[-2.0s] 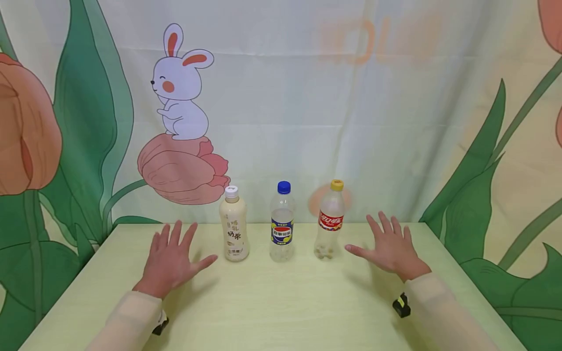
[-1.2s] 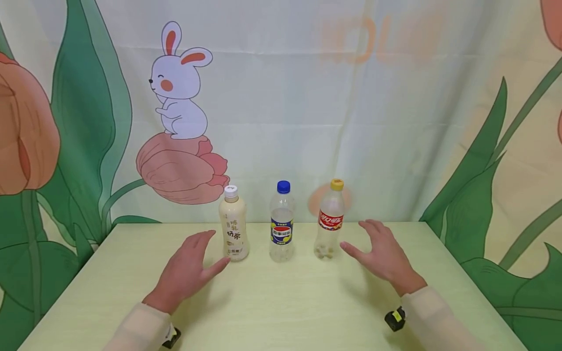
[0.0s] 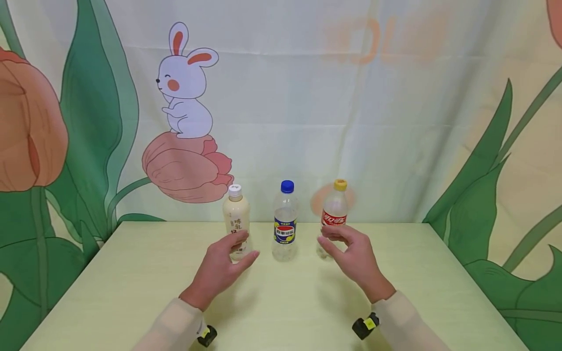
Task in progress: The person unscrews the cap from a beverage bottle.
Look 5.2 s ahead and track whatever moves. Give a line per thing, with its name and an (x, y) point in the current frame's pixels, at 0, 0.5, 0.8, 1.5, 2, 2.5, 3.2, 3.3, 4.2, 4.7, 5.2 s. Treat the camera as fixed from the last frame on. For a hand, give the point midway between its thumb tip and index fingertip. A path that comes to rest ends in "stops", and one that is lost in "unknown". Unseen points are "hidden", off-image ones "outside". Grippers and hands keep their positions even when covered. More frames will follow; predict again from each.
clear Pepsi bottle: (284, 226) (284, 226) (284, 226) (284, 226) (284, 226) (285, 225) (285, 225) (285, 225) (284, 234) (287, 244) (287, 256)
blue bottle cap: (287, 186) (287, 186) (287, 186) (287, 186) (287, 186) (287, 186) (287, 186) (287, 186) (288, 191) (290, 198) (292, 207)
left hand: (251, 235) (262, 232) (266, 229) (271, 223) (276, 217) (281, 215) (281, 216) (281, 217) (281, 223) (285, 231) (286, 241)
right hand: (310, 228) (296, 218) (290, 210) (285, 195) (281, 184) (279, 183) (278, 183) (278, 183) (278, 189) (280, 195) (282, 205)

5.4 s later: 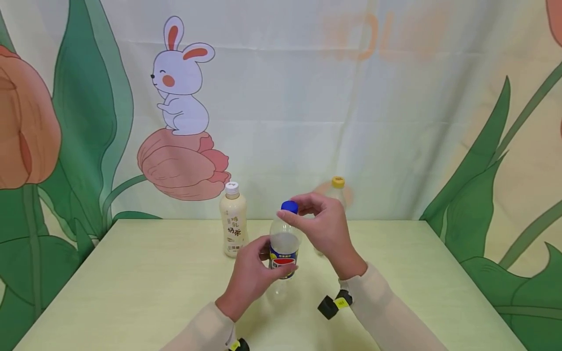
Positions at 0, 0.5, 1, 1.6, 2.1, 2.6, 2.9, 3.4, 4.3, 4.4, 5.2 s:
clear Pepsi bottle: (284, 257) (286, 263) (287, 266) (287, 268) (288, 270) (287, 271) (287, 270) stops
blue bottle cap: (290, 208) (290, 210) (293, 212) (292, 215) (292, 217) (291, 219) (292, 218) (293, 216) (291, 215) stops
left hand: (282, 243) (285, 247) (287, 249) (287, 251) (287, 254) (287, 254) (286, 253) stops

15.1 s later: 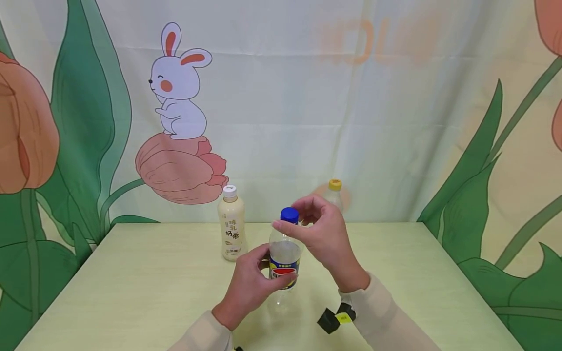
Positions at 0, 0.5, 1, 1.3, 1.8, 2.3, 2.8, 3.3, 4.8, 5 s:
clear Pepsi bottle: (284, 266) (285, 267) (284, 266) (284, 266) (284, 267) (283, 267) (283, 266) (283, 267) (281, 244) (282, 238)
blue bottle cap: (289, 214) (290, 214) (289, 214) (289, 214) (288, 215) (288, 214) (288, 212) (288, 212) (287, 235) (287, 241)
left hand: (284, 251) (284, 251) (283, 251) (283, 250) (283, 250) (282, 251) (282, 251) (282, 251) (279, 230) (277, 225)
right hand: (278, 212) (278, 210) (277, 209) (276, 209) (278, 211) (277, 211) (277, 210) (277, 208) (278, 229) (279, 235)

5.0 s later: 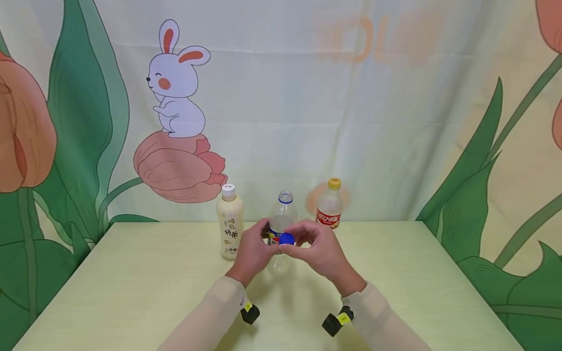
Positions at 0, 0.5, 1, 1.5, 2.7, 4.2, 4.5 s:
clear Pepsi bottle: (281, 237) (279, 228) stops
blue bottle cap: (286, 240) (282, 259) (280, 272) (279, 276) (279, 279) hidden hidden
left hand: (277, 224) (277, 217) (276, 215) (277, 215) (274, 217) (296, 238) (303, 236)
right hand: (278, 234) (273, 251) (271, 262) (271, 266) (273, 258) (308, 222) (316, 209)

